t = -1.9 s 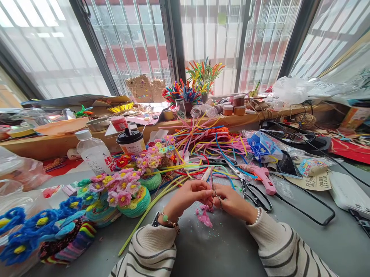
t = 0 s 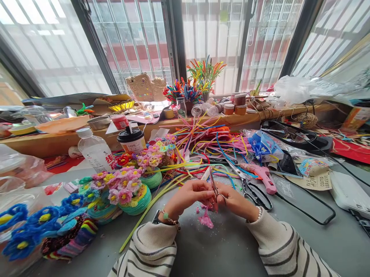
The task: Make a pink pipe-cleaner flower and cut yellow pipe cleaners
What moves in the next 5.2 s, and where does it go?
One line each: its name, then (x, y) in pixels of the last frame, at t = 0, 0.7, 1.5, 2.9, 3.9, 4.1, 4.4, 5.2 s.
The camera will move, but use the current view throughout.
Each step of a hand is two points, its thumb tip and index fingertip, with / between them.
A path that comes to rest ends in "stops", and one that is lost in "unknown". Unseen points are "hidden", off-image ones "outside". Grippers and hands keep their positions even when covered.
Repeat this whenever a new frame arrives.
small metal scissors: (214, 189) (216, 183) (217, 184) (219, 184) (221, 182) stops
pink pipe-cleaner flower: (206, 219) (204, 209) (204, 214) (204, 217) (201, 212) (201, 211) (199, 206) (196, 205)
left hand: (216, 194)/(213, 198) (216, 190)/(212, 193) (217, 193)/(213, 197) (217, 196)/(216, 199) (216, 190)/(214, 196) (215, 190)/(214, 196) (212, 184)/(209, 191) (213, 184)/(213, 193)
right hand: (220, 198)/(214, 211) (216, 191)/(218, 207) (217, 191)/(216, 204) (223, 188)/(216, 198) (222, 187)/(216, 197) (224, 187)/(214, 197) (218, 183)/(217, 203) (220, 183)/(214, 198)

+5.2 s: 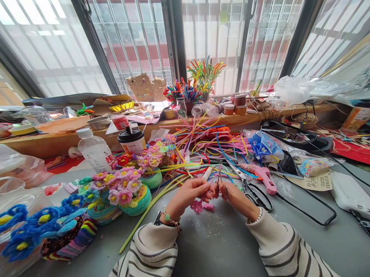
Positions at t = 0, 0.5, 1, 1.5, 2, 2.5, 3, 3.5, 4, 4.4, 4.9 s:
small metal scissors: (220, 181) (221, 180) (222, 180) (223, 178) (215, 187) (215, 186) (215, 187) (216, 187) (214, 187) stops
pink pipe-cleaner flower: (197, 205) (194, 203) (194, 202) (195, 202) (197, 202) (199, 205) (204, 210) (205, 209) (205, 208) (204, 207) (204, 211)
left hand: (213, 185)/(213, 193) (211, 181)/(211, 191) (209, 180)/(210, 189) (210, 180)/(210, 190) (209, 179)/(210, 185) (212, 183)/(210, 191) (216, 188)/(215, 197) (214, 186)/(212, 193) (214, 187)/(211, 192) (213, 185)/(209, 192) (215, 188)/(211, 193)
right hand: (221, 184)/(214, 198) (221, 185)/(218, 196) (218, 185)/(221, 195) (217, 182)/(225, 196) (214, 194)/(212, 204) (213, 192)/(215, 205) (214, 196)/(209, 204) (215, 193)/(212, 207) (214, 198)/(208, 205) (212, 195)/(214, 211) (212, 199)/(208, 208)

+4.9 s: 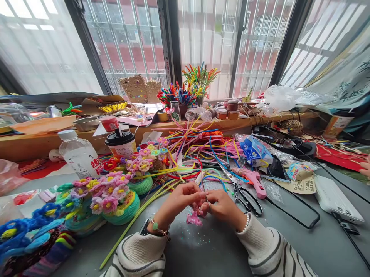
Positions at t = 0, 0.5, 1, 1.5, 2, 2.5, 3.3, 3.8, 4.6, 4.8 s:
small metal scissors: (205, 195) (205, 195) (207, 190) (206, 192) (208, 191) (205, 194) (207, 193) (213, 189) (210, 196) (211, 195)
pink pipe-cleaner flower: (194, 219) (194, 220) (193, 215) (195, 214) (196, 209) (197, 209) (195, 211) hidden hidden hidden
left hand: (206, 194)/(202, 199) (207, 196)/(204, 202) (206, 192)/(202, 199) (205, 192)/(201, 199) (204, 191)/(202, 198) (206, 192)/(200, 198) (207, 196)/(201, 200) (178, 172)/(179, 175) (169, 192)/(170, 194) (169, 191)/(168, 193)
right hand: (203, 206)/(199, 215) (204, 207)/(197, 216) (207, 197)/(202, 211) (202, 201)/(210, 216) (210, 200)/(202, 209) (203, 201)/(209, 218) (203, 199)/(207, 215) (206, 191)/(216, 201) (216, 198)/(217, 199) (217, 197)/(217, 197)

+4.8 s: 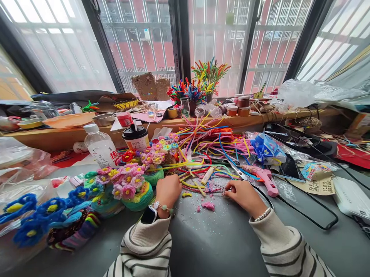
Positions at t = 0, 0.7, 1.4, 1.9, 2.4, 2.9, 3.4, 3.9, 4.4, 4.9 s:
pink pipe-cleaner flower: hidden hidden hidden hidden (186, 175) (187, 178) (204, 175) stops
pink hot glue gun: (264, 175) (264, 175) (262, 174) (260, 170) (255, 167) (252, 166) (250, 161) (247, 166) (245, 167) (244, 167)
left hand: (179, 183)/(178, 185) (178, 197)/(176, 195) (182, 192)/(180, 194) (184, 192)/(180, 193) (183, 174)/(182, 187) (183, 163)/(184, 176) (197, 174)/(194, 174) (196, 173)/(195, 170) stops
right hand: (226, 191)/(226, 192) (230, 180)/(227, 183) (260, 180)/(263, 183) (268, 175)/(265, 172) (259, 171)/(257, 168) (251, 166)/(245, 170) (240, 175)/(249, 168) (239, 178)/(248, 179) (240, 179)/(245, 178) (240, 179)/(245, 178)

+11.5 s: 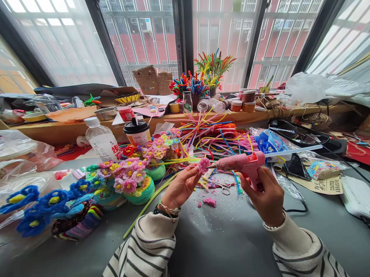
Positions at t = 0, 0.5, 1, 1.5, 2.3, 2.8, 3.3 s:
pink pipe-cleaner flower: (203, 165) (204, 166) (204, 166) (205, 166) (206, 167) (196, 162) (192, 160)
pink hot glue gun: (247, 164) (248, 163) (249, 164) (254, 163) (251, 163) (254, 159) (254, 151)
left hand: (197, 169)/(199, 160) (197, 170)/(200, 161) (198, 170)/(200, 163) (198, 169)/(199, 165) (199, 171)/(201, 164) (190, 165)/(191, 155) (187, 165)/(188, 156)
right hand: (241, 176)/(247, 179) (239, 177)/(249, 180) (237, 178)/(249, 179) (240, 177)/(253, 178) (240, 177)/(251, 179) (242, 173)/(254, 168) (258, 168)/(252, 158)

